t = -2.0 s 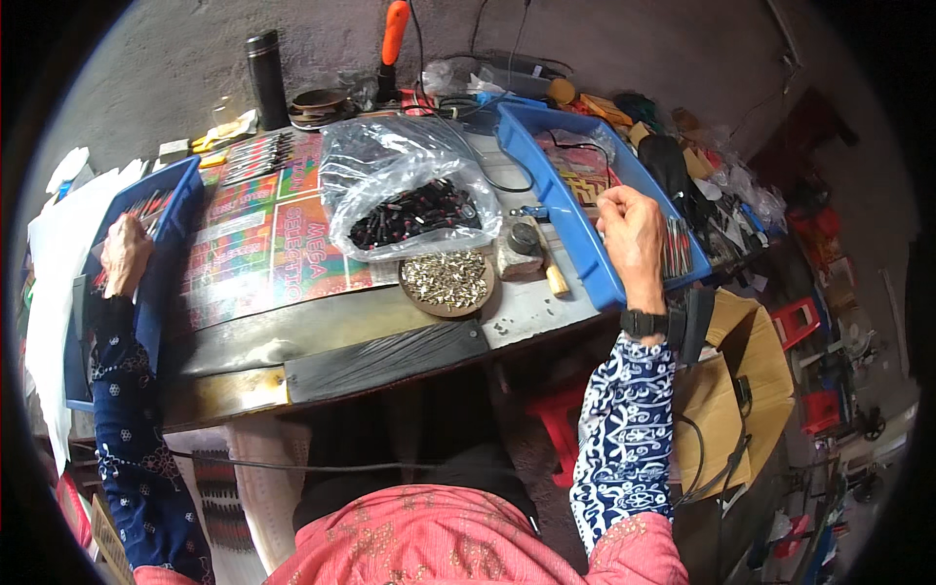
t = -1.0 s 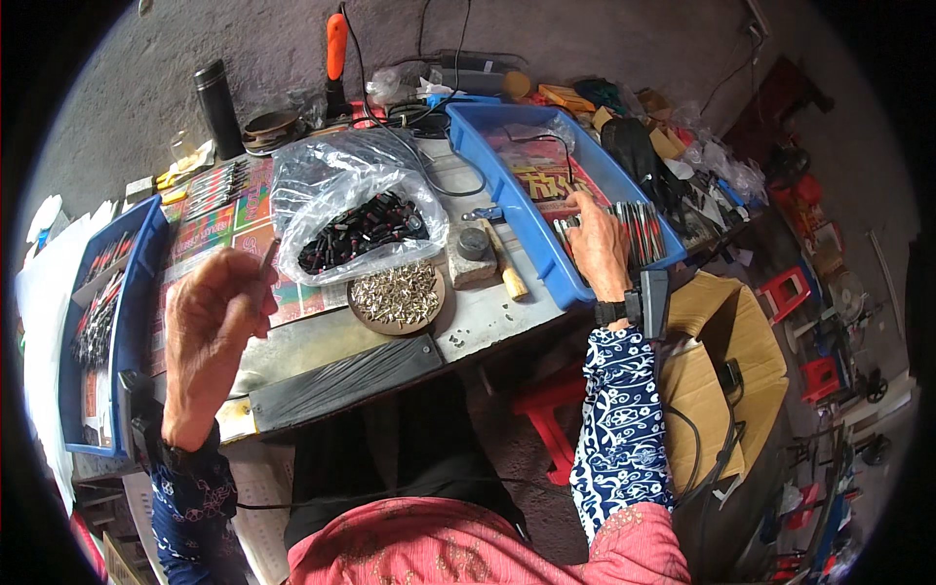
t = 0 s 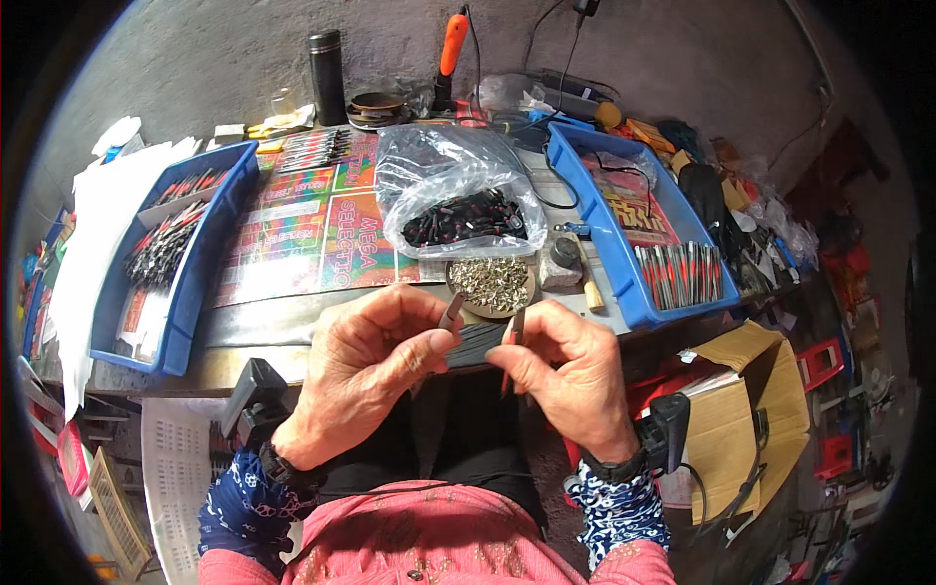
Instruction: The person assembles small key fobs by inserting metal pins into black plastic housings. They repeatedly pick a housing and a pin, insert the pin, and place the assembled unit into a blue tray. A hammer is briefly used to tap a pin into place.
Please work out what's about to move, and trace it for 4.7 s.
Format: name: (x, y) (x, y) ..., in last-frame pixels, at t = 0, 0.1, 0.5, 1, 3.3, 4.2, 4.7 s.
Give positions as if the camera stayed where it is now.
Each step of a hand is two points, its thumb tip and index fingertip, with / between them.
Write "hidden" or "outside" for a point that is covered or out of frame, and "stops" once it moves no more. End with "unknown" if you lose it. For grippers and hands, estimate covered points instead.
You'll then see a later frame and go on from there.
flat metal tweezer arm with red and black grip: (442, 331) (440, 346) (451, 359) (457, 361) (465, 255) (455, 270) (449, 271)
flat metal tweezer arm with red and black grip: (512, 352) (492, 365) (468, 365) (468, 365) (475, 261) (463, 277) (457, 278)
left hand: (449, 338)/(452, 321) (450, 344)/(454, 331) (454, 352)/(462, 338) (457, 354)/(467, 343) (473, 238)/(474, 227) (462, 245)/(462, 240) (456, 249)/(458, 245)
right hand: (493, 349)/(508, 344) (473, 365)/(488, 349) (447, 378)/(463, 301) (444, 378)/(462, 304) (450, 261)/(466, 193) (440, 273)/(446, 215) (434, 274)/(435, 230)

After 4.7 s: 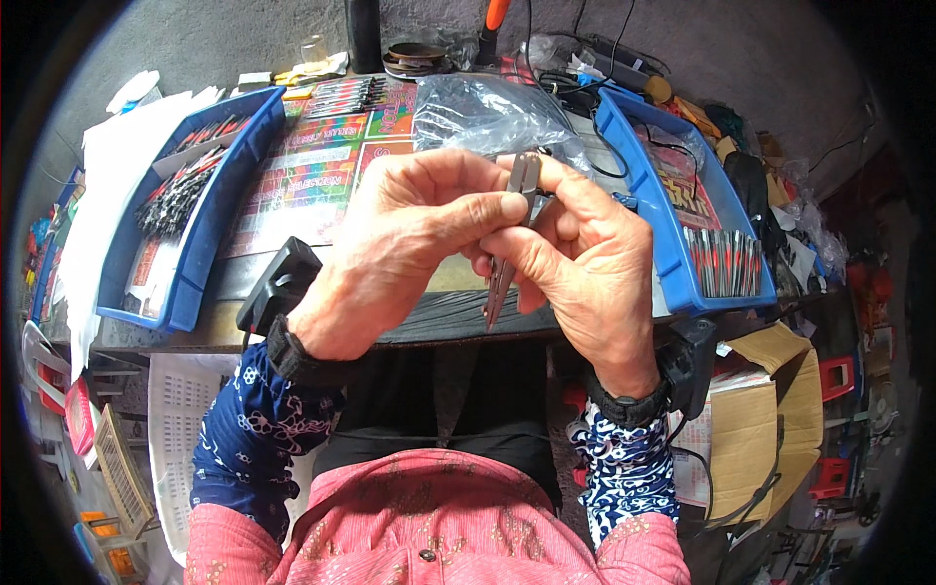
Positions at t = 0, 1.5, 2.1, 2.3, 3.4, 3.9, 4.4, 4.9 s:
flat metal tweezer arm with red and black grip: (506, 227) (460, 270) (454, 276) (468, 309) (466, 368) hidden hidden hidden
flat metal tweezer arm with red and black grip: (515, 235) (463, 278) (457, 283) (470, 318) (468, 375) hidden hidden hidden
black plastic housing with red ring: hidden hidden (566, 187) (555, 267) (506, 359) (491, 359) (485, 370) (483, 375)
left hand: (518, 202)/(518, 198) (467, 285)/(469, 261) (462, 292)/(463, 269) (472, 330)/(472, 302) (467, 384)/(482, 354) (460, 381)/(469, 352) (463, 390)/(464, 358) (463, 389)/(468, 358)
right hand: (489, 229)/(492, 179) (565, 191)/(568, 180) (569, 195)/(568, 182) (547, 278)/(550, 257) (509, 367)/(497, 339) (487, 374)/(485, 342) (486, 380)/(485, 351) (482, 387)/(481, 354)

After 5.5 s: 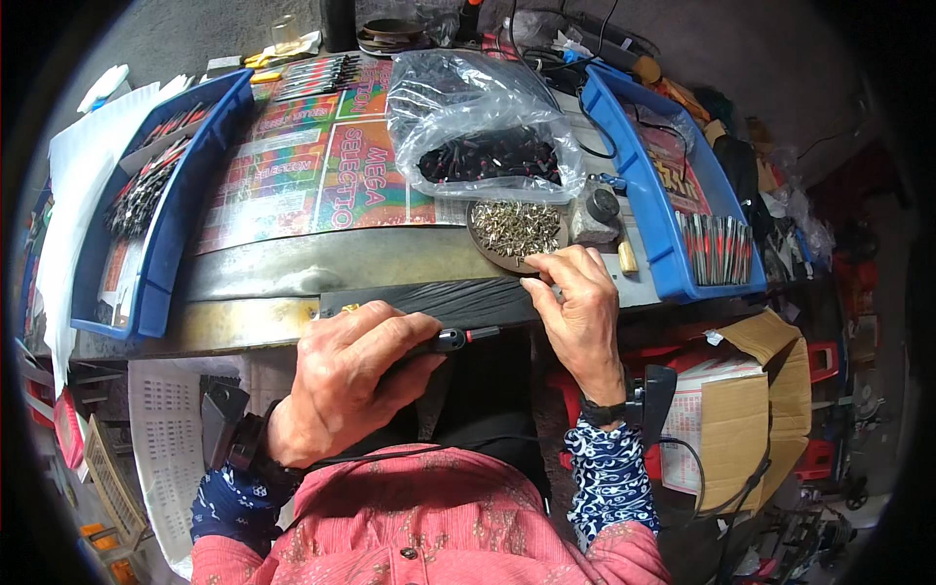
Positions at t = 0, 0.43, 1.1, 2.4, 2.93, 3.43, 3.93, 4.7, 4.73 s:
black plastic housing with red ring: (461, 338) (466, 331) (456, 331) (457, 367) (449, 367) (452, 362) (467, 347) (452, 333) (452, 334)
left hand: (429, 359)/(431, 327) (432, 348)/(438, 317) (424, 350)/(427, 316) (439, 391)/(440, 360) (431, 387)/(435, 355) (430, 381)/(436, 348) (436, 366)/(442, 335) (422, 352)/(426, 323) (423, 354)/(427, 325)
right hand: (530, 283)/(533, 260) (520, 280)/(522, 258) (524, 273)/(523, 267) (471, 360)/(475, 352) (461, 364)/(461, 352) (457, 355)/(449, 354) (482, 330)/(476, 317) (522, 277)/(522, 261) (522, 276)/(523, 262)

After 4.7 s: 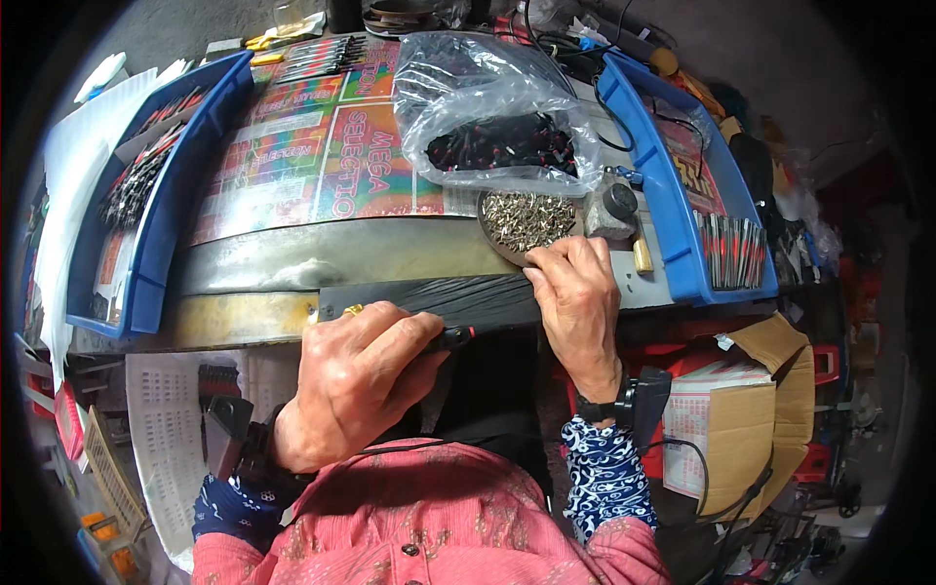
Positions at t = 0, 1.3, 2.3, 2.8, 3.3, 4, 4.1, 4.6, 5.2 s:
black plastic housing with red ring: (461, 336) (466, 364) (462, 352) (460, 354) (455, 351) (462, 347) (459, 346) (460, 340) (353, 147)
left hand: (429, 356)/(434, 327) (445, 392)/(445, 363) (432, 377)/(436, 347) (439, 370)/(446, 347) (438, 366)/(445, 343) (446, 360)/(447, 340) (444, 358)/(448, 337) (447, 360)/(446, 343) (339, 162)/(333, 145)
right hand: (534, 272)/(536, 257) (478, 367)/(485, 356) (472, 355)/(458, 334) (465, 341)/(456, 343) (457, 336)/(453, 338) (461, 329)/(463, 335) (460, 330)/(462, 336) (464, 326)/(464, 328) (541, 277)/(538, 258)

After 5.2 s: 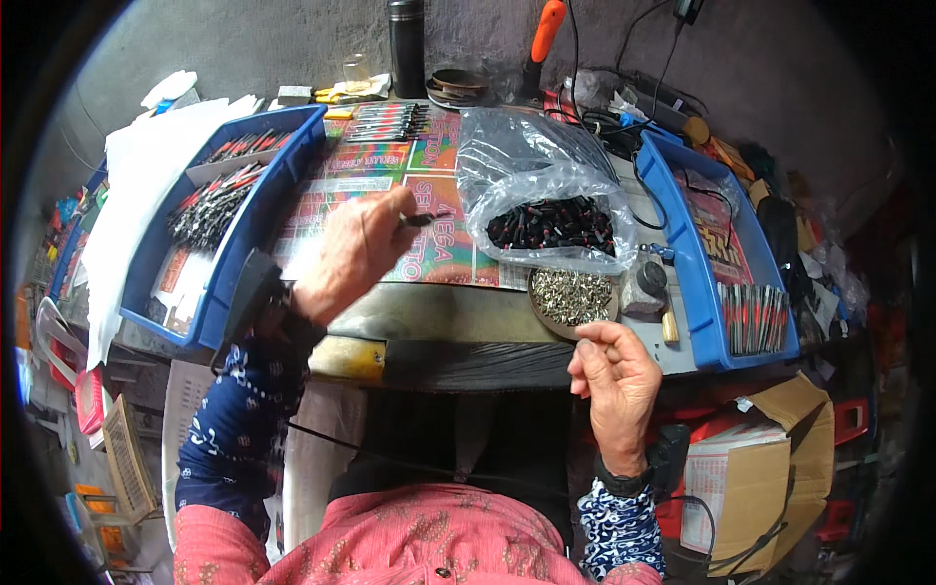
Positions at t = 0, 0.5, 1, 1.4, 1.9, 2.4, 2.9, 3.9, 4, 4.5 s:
black plastic housing with red ring: (424, 219) (388, 152) (404, 144) (407, 143) (400, 141) hidden hidden hidden hidden hidden
flat metal tweezer arm with red and black grip: hidden hidden hidden hidden hidden hidden hidden (285, 181) (293, 189) (363, 289)
flat metal tweezer arm with red and black grip: hidden hidden hidden hidden hidden hidden hidden (716, 286) (717, 286) (741, 276)
left hand: (409, 229)/(405, 214) (367, 161)/(376, 147) (379, 148)/(388, 140) (385, 143)/(392, 138) (315, 127)/(313, 134) (255, 166)/(253, 168) (246, 151)/(242, 153) (275, 211)/(281, 190) (283, 220)/(288, 199) (362, 319)/(362, 306)
right hand: (578, 345)/(577, 329) (602, 315)/(596, 312) (603, 317)/(602, 313) (604, 321)/(602, 316) (604, 309)/(601, 310) (625, 310)/(623, 311) (690, 202)/(678, 214) (717, 288)/(719, 268) (717, 289)/(720, 269) (732, 287)/(736, 290)

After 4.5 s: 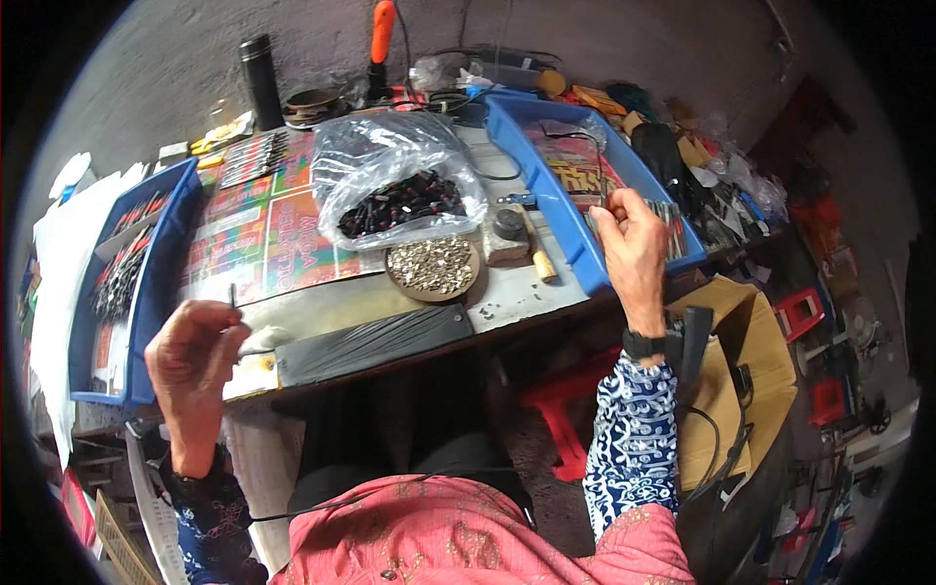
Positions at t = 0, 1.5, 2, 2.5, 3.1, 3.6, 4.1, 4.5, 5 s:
flat metal tweezer arm with red and black grip: (233, 304) (357, 403) (363, 399) (371, 394) (356, 310) (332, 248) (339, 250) (347, 258) (360, 386)
flat metal tweezer arm with red and black grip: (603, 193) (373, 400) (378, 399) (380, 397) (366, 316) (342, 255) (349, 257) (356, 264) (369, 391)
left hand: (238, 331)/(234, 319) (366, 389)/(363, 382) (368, 391)/(371, 385) (368, 387)/(374, 380) (357, 301)/(363, 292) (332, 221)/(348, 212) (339, 226)/(358, 213) (345, 235)/(362, 225) (378, 370)/(385, 363)
right hand: (595, 205)/(603, 208) (366, 420)/(349, 348) (364, 422)/(354, 350) (372, 414)/(357, 343) (351, 333)/(346, 245) (322, 260)/(316, 193) (330, 266)/(327, 190) (338, 273)/(334, 201) (382, 359)/(374, 336)

